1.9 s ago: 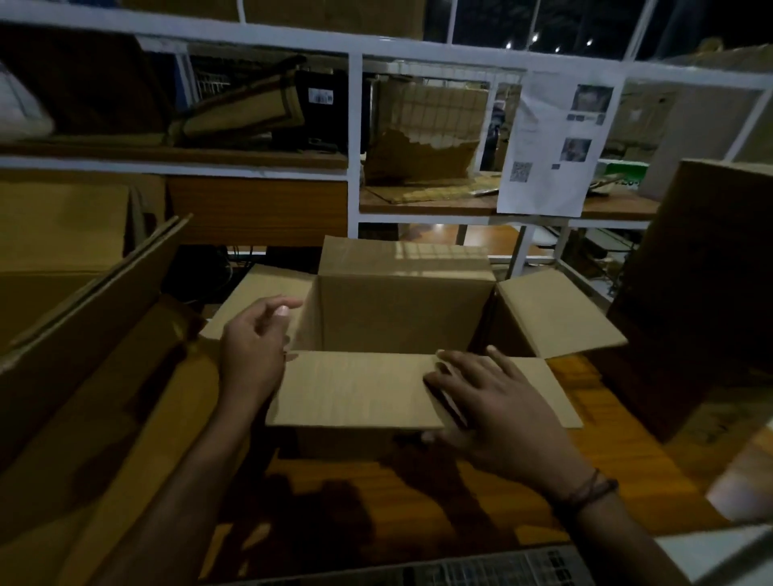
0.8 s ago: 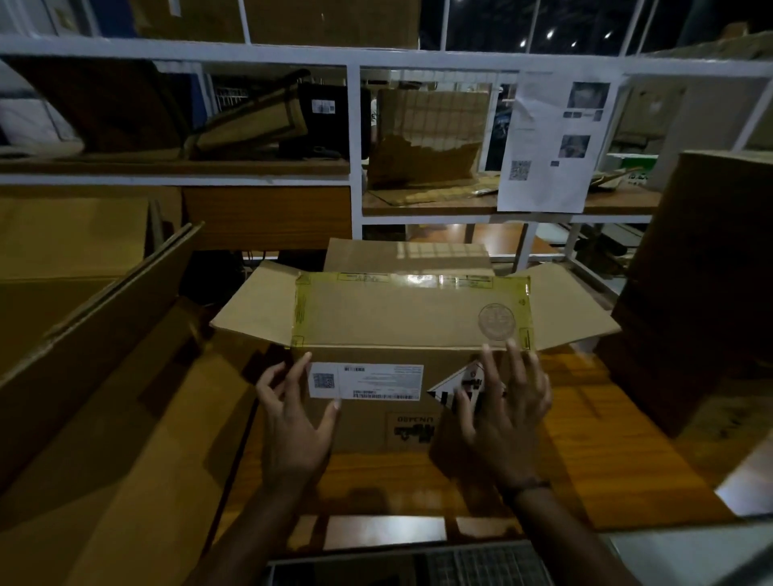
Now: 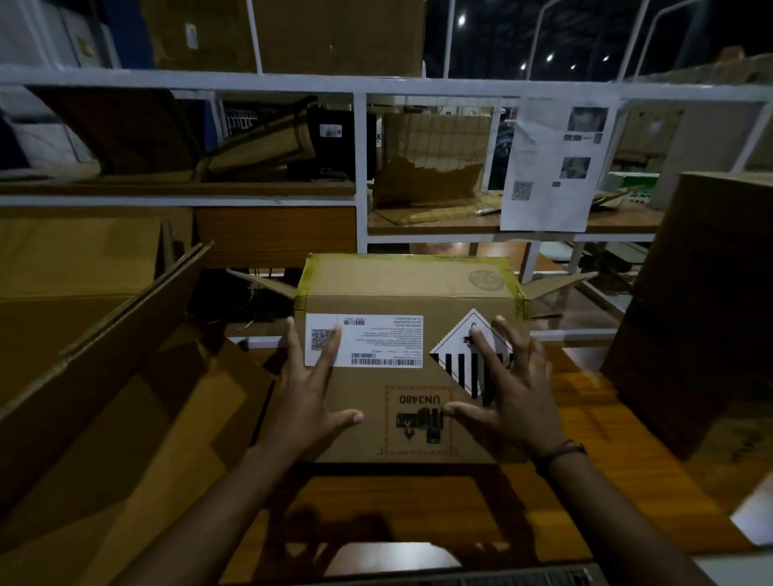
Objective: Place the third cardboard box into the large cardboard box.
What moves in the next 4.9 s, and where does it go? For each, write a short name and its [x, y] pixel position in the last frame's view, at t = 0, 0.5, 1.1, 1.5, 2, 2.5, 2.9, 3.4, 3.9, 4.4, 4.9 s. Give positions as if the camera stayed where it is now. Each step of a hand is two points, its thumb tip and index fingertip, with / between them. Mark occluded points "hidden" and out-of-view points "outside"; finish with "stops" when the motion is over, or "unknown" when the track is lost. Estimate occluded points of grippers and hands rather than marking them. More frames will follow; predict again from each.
cardboard box with UN3480 hazard labels: [407, 362] [403, 336] [409, 136] [300, 76] outside outside outside outside outside outside outside
left hand: [365, 415]/[335, 324] [356, 392]/[336, 298] [342, 221]/[310, 67] [219, 181]/outside outside outside outside outside outside outside outside
right hand: [445, 407]/[474, 332] [439, 382]/[470, 304] [465, 185]/[505, 80] [372, 139]/[419, 23] [25, 142]/[95, 11] outside outside outside outside outside outside

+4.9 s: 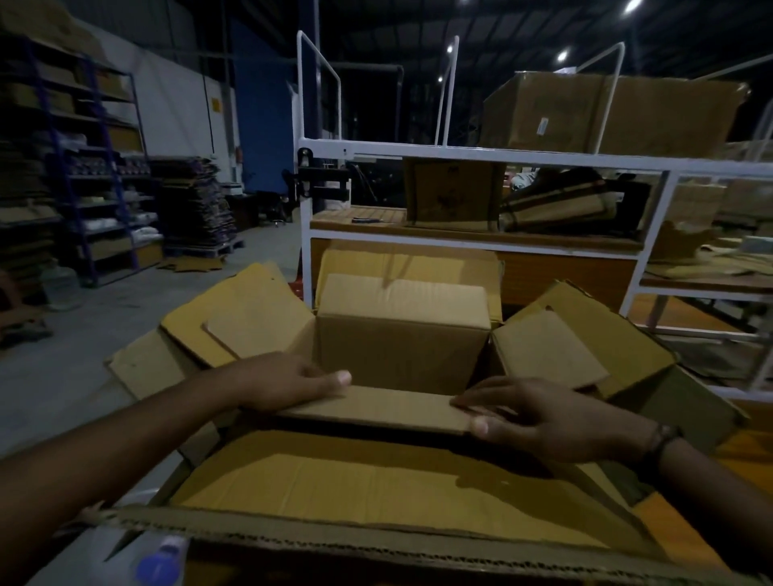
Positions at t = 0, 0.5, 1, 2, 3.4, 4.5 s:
left hand: [350, 376]/[329, 387] [372, 392]/[353, 374] [366, 322]/[333, 300] [392, 325]/[382, 291] [322, 332]/[291, 314] [344, 349]/[295, 329]
right hand: [475, 429]/[452, 406] [472, 458]/[455, 396] [437, 331]/[468, 322] [416, 318]/[441, 292] [486, 342]/[524, 347] [461, 355]/[519, 358]

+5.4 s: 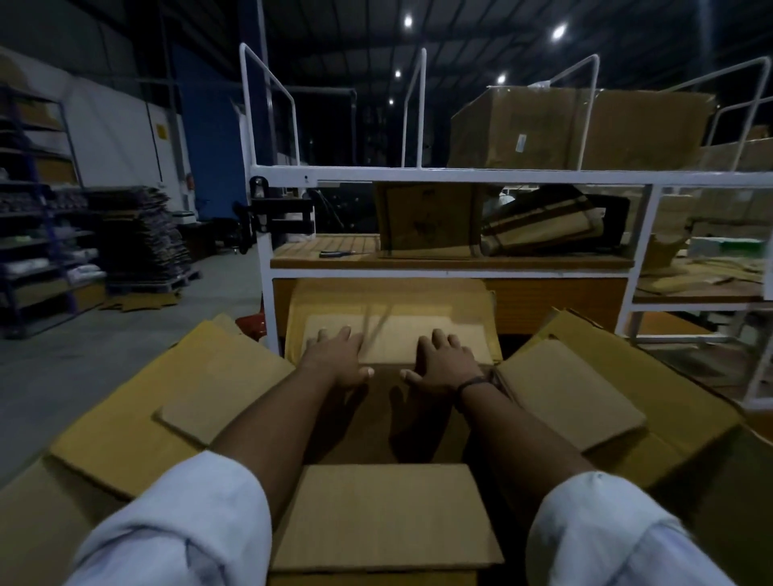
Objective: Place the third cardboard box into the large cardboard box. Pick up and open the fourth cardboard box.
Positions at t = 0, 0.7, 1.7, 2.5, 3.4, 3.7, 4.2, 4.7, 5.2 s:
cardboard box with UN3480 hazard labels: [393, 429] [398, 414] [376, 341] stops
left hand: [373, 370]/[360, 335] [379, 365]/[368, 324] outside outside outside outside outside outside outside
right hand: [402, 374]/[422, 346] [451, 361]/[466, 328] outside outside outside outside outside outside outside

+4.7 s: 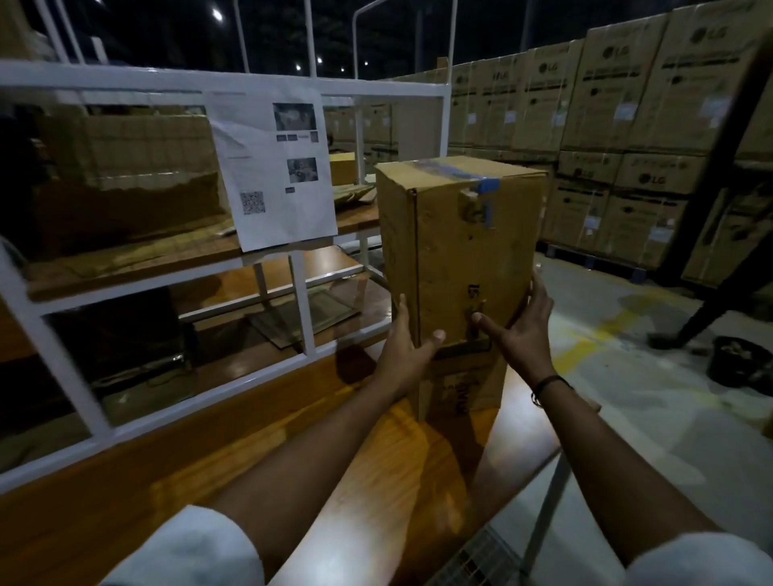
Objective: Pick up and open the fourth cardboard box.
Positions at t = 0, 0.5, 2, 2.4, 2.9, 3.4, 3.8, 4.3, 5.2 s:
Dabur Amla cardboard box: [459, 256] [371, 248] [110, 452] [125, 513] [144, 545] [136, 538] [134, 542] [73, 574] [64, 550]
left hand: [451, 323]/[408, 290] [350, 345]/[326, 317] outside outside outside [128, 563]/[74, 467] [4, 543]/outside outside outside
right hand: [473, 316]/[528, 270] [404, 326]/[460, 271] [119, 447]/[195, 363] [87, 384]/[108, 338] [117, 427]/[120, 388] [124, 404]/[122, 379] [127, 406]/[122, 378] [13, 535]/[34, 482] [12, 523]/[48, 425]

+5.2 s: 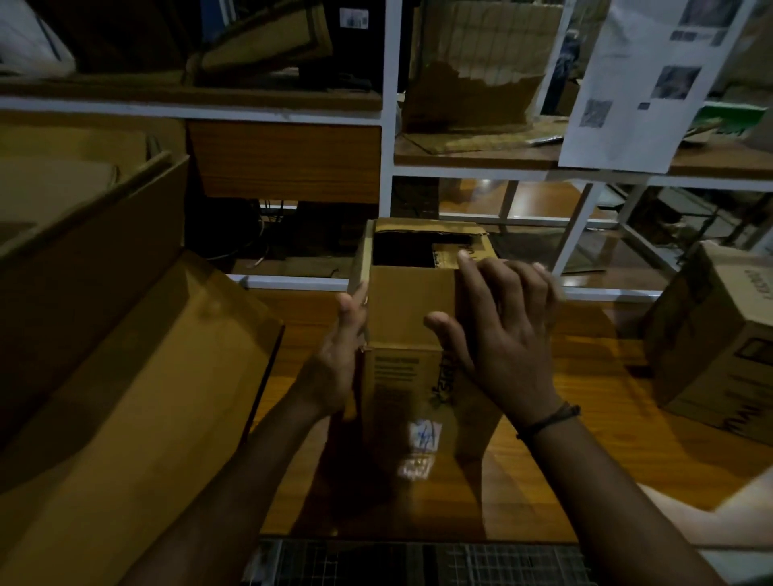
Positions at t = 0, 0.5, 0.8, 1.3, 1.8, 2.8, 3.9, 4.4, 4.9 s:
Dabur Amla cardboard box: [425, 344] [439, 332] [438, 333] [440, 322] [420, 362] [426, 337] [425, 321] stops
left hand: [348, 297]/[377, 287] [410, 376]/[409, 338] [410, 369]/[386, 362] [427, 335]/[427, 340] [346, 287]/[348, 313] [421, 308]/[386, 242] [386, 337]/[378, 304] stops
right hand: [436, 310]/[472, 255] [437, 419]/[442, 383] [455, 389]/[460, 344] [443, 383]/[443, 349] [478, 361]/[471, 329] [525, 316]/[529, 301] [474, 361]/[486, 314] [430, 367]/[432, 311] [471, 338]/[483, 316]

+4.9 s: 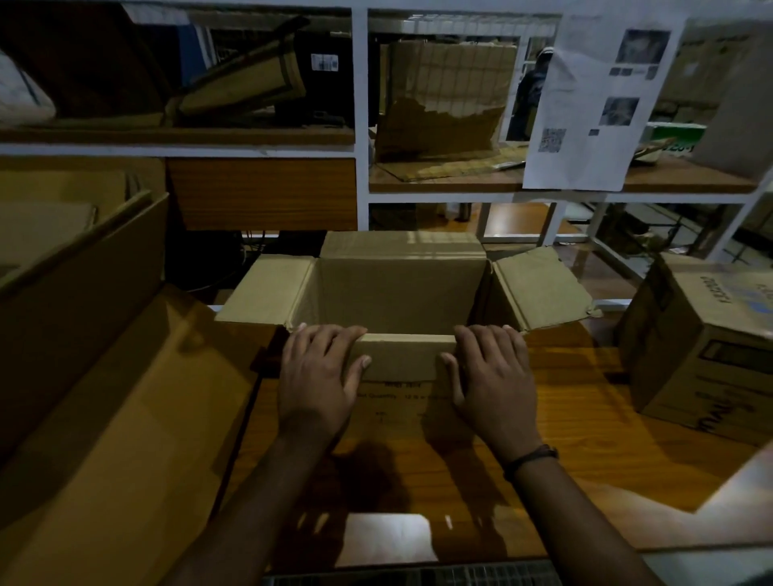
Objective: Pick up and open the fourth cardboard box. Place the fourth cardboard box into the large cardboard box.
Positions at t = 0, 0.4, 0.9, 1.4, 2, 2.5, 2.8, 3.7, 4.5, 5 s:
Dabur Amla cardboard box: [402, 338] [403, 334] [404, 331] [404, 329] [396, 334] [400, 335] [393, 335] [375, 352] [390, 367] [408, 316]
left hand: [364, 358]/[357, 329] [365, 346]/[340, 301] [356, 345]/[325, 308] [268, 351]/[273, 343] [337, 366]/[308, 314] [340, 400]/[323, 346] [333, 382]/[309, 326] [340, 399]/[313, 310] [351, 430]/[319, 322] [360, 388]/[322, 256]
right hand: [448, 355]/[460, 333] [470, 341]/[500, 325] [475, 339]/[501, 310] [534, 364]/[554, 324] [480, 333]/[485, 308] [443, 398]/[469, 350] [433, 388]/[467, 327] [396, 385]/[433, 310] [414, 417]/[438, 329] [432, 381]/[459, 284]

